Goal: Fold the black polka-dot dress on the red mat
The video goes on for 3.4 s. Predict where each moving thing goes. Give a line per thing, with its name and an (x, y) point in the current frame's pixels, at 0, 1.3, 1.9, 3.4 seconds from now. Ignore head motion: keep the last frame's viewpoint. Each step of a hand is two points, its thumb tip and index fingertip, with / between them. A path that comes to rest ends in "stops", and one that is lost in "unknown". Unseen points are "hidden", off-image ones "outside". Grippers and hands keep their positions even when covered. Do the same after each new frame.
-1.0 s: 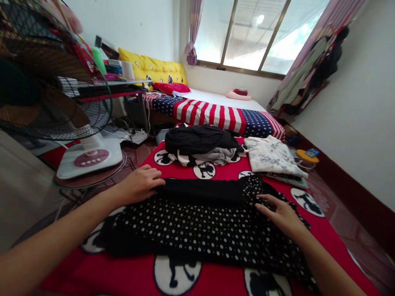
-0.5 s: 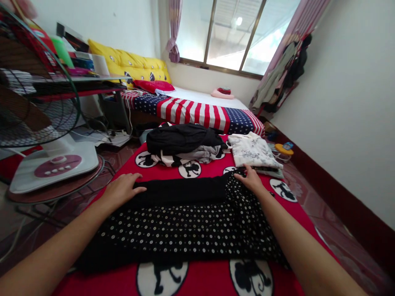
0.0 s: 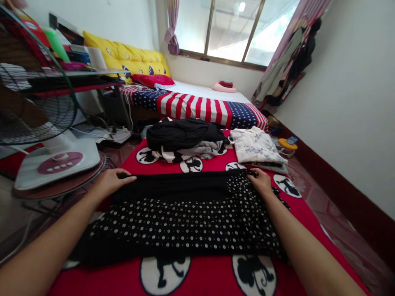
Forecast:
left hand: (137, 177)/(130, 177) (126, 194)/(115, 182) (129, 196)/(142, 184) (161, 239)/(169, 225)
right hand: (247, 174)/(248, 171) (160, 165)/(161, 166) (162, 171)/(164, 166) (315, 201)/(320, 204)

